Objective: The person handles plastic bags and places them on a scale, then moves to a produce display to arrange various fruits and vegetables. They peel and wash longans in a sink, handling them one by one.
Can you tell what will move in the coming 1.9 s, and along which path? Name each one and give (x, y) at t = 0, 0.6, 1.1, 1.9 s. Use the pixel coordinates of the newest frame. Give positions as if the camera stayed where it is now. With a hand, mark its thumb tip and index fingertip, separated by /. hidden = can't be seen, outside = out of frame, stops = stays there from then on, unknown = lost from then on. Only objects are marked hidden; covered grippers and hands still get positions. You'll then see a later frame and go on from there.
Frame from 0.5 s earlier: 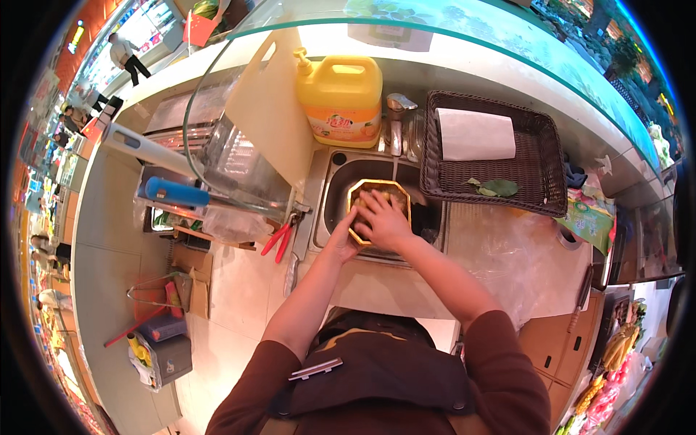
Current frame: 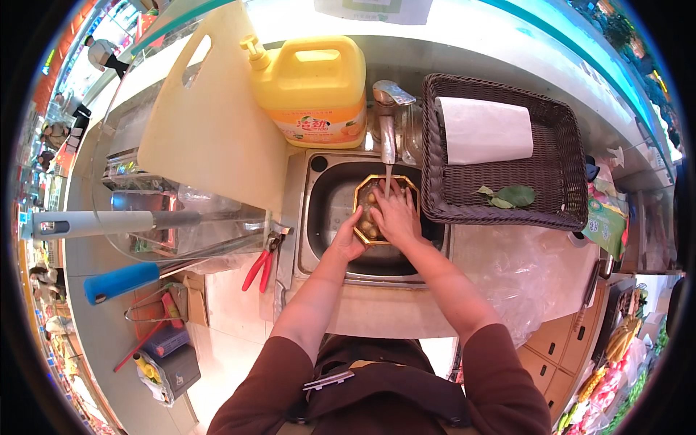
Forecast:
gold-rimmed octagonal bowl of longans: (386, 209) (381, 205) (373, 211) (327, 215)
left hand: (358, 208)/(373, 207) (360, 204)/(372, 206) (350, 205)/(364, 207) (348, 216)/(314, 196)
right hand: (368, 216)/(369, 195) (365, 222)/(364, 203) (362, 214)/(363, 193) (338, 207)/(328, 189)

